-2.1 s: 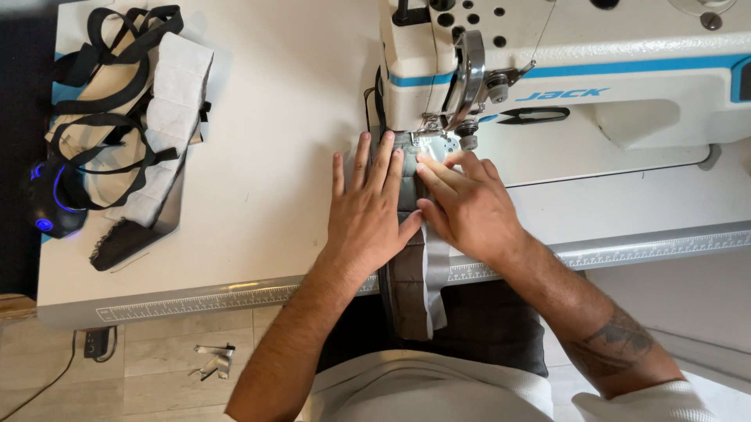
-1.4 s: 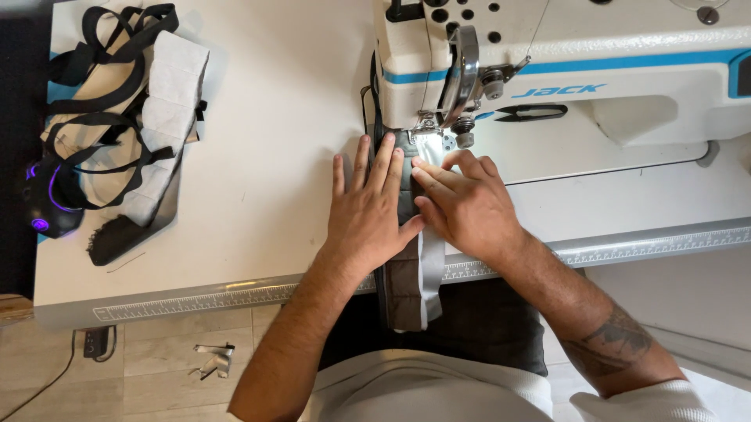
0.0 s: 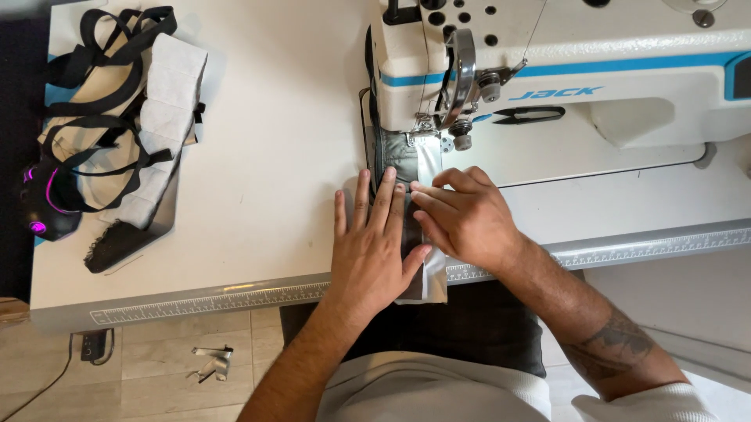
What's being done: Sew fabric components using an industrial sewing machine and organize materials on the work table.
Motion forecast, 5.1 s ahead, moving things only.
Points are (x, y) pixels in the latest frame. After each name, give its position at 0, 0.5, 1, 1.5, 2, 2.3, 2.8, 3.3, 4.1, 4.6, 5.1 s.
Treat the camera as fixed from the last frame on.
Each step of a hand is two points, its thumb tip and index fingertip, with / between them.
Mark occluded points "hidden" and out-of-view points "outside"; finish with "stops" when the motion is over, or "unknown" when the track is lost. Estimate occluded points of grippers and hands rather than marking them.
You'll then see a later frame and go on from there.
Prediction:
dark quilted fabric strip with silver lining: (406, 170) (403, 161) (402, 155) (402, 157) (402, 153) (403, 158) (399, 151) (399, 149) (385, 120) (372, 89) (365, 60)
left hand: (431, 249)/(401, 189) (420, 224)/(398, 160) (430, 245)/(394, 174) (420, 219)/(392, 150) (413, 196)/(389, 125) (410, 210)/(393, 146) (409, 196)/(389, 132) (407, 187)/(392, 121) (405, 164)/(388, 106) (407, 152)/(382, 98) (402, 147)/(375, 98)
right hand: (416, 213)/(409, 195) (415, 202)/(408, 168) (414, 209)/(410, 186) (414, 213)/(407, 184) (410, 202)/(407, 172) (414, 219)/(406, 196) (413, 208)/(409, 185) (413, 213)/(408, 188) (409, 208)/(410, 171) (412, 200)/(419, 174) (416, 197)/(421, 171)

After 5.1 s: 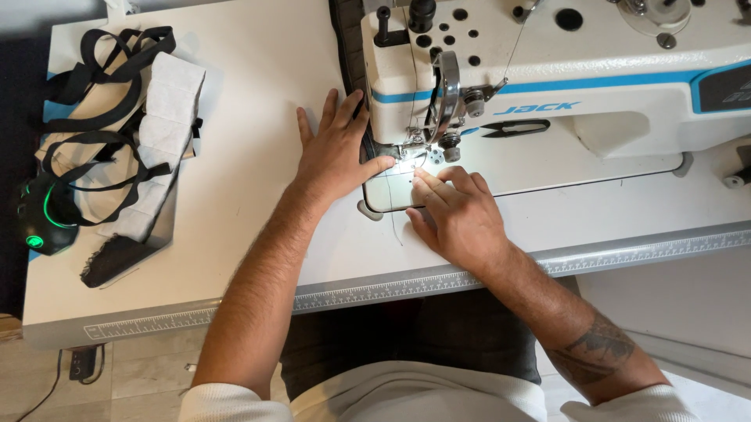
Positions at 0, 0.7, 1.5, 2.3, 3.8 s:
dark quilted fabric strip with silver lining: (357, 76) (356, 63) (267, 134) (260, 165) (255, 153)
left hand: (394, 159)/(367, 112) (365, 76)/(350, 50) (251, 150)/(200, 98) (389, 200)/(401, 180) (393, 197)/(394, 166)
right hand: (408, 208)/(413, 183) (450, 180)/(461, 153) (406, 216)/(394, 189) (409, 218)/(405, 194) (440, 191)/(443, 162)

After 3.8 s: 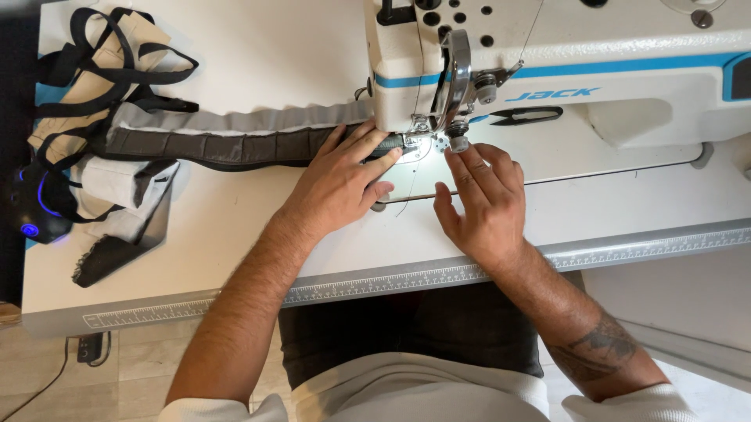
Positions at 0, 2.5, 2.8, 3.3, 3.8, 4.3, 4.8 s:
dark quilted fabric strip with silver lining: (252, 138) (213, 182) (205, 190) (191, 188) (182, 181) (185, 176) (185, 191)
black thread snips: (527, 116) hidden hidden (445, 204) (379, 233) (374, 243) (365, 262)
left hand: (395, 186)/(397, 153) (352, 224)/(349, 228) (335, 229)/(340, 228) (321, 212)/(331, 223) (323, 222)/(332, 220) (322, 229)/(331, 224) (312, 267)/(321, 259)
right hand: (445, 180)/(448, 150) (644, 153)/(661, 121) (532, 154)/(538, 133) (452, 220)/(434, 216) (384, 212)/(361, 239) (378, 221)/(359, 250) (363, 240)/(350, 269)

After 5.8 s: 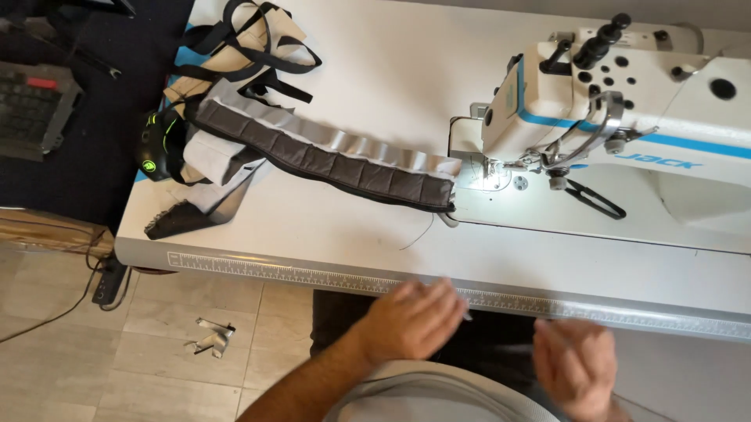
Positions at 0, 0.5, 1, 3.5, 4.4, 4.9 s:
left hand: (455, 306)/(464, 300) (509, 376)/(523, 332) (535, 356)/(515, 308) (535, 272)/(527, 257) outside outside
right hand: (541, 334)/(542, 324) outside outside outside outside outside

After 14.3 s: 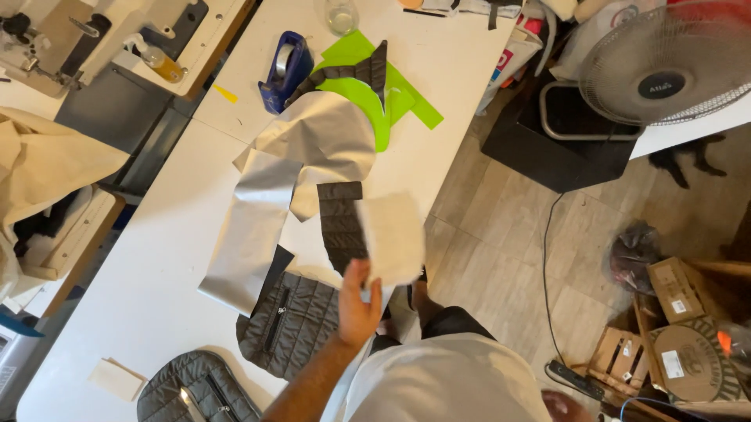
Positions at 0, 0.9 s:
small dark quilted panel with white padding: (370, 232) (628, 389)
left hand: (378, 280)/(365, 260) (646, 389)/(648, 314)
right hand: (540, 398)/(540, 394) (651, 402)/(659, 343)

